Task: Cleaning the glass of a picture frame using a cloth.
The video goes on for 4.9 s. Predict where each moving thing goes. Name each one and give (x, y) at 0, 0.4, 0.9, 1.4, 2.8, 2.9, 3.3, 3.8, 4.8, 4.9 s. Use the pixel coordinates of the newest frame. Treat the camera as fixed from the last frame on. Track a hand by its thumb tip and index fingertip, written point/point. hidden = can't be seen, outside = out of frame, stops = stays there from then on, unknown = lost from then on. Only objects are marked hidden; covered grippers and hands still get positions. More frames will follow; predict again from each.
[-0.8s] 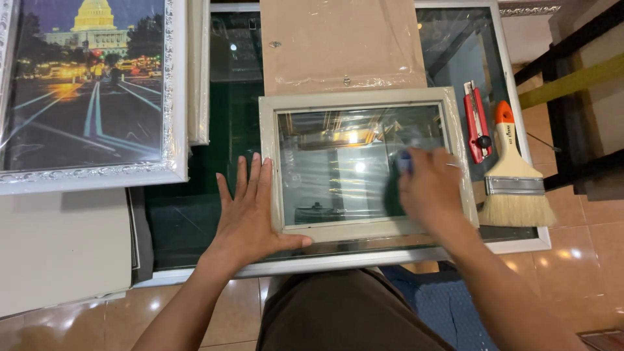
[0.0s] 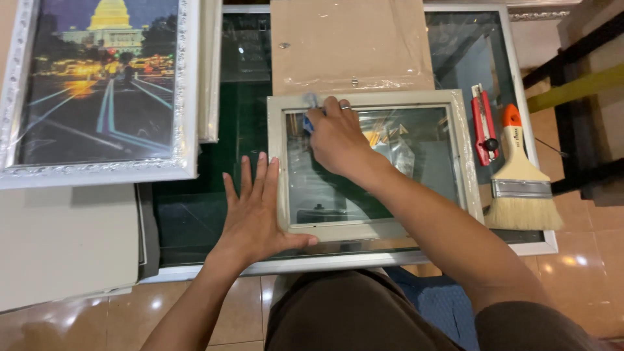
blue cleaning cloth: (309, 119) (438, 118) (404, 197) (289, 122) (392, 190) (420, 132) (420, 207) (438, 120) (303, 158) (292, 161)
left hand: (316, 248)/(270, 161) (314, 247)/(269, 158) (315, 249)/(266, 179) (315, 254)/(260, 182) (368, 243)/(302, 169) (389, 252)/(331, 168) (423, 228)/(376, 163) (301, 195)/(259, 148) (285, 187)/(263, 152) (285, 189)/(261, 154)
right hand: (319, 136)/(311, 114) (441, 128)/(442, 112) (430, 210)/(404, 203) (300, 136)/(282, 118) (404, 202)/(388, 190) (422, 142)/(413, 127) (441, 212)/(419, 202) (434, 127)/(440, 107) (303, 175)/(302, 154) (289, 171)/(289, 154)

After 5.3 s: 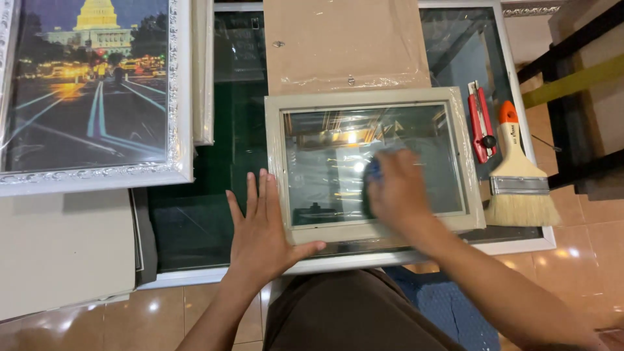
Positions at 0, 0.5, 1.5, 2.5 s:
blue cleaning cloth: (373, 170) (397, 162) (330, 123) (458, 192)
right hand: (375, 181)/(377, 155) (396, 177)/(400, 157) (337, 142)/(332, 117) (471, 203)/(448, 190)

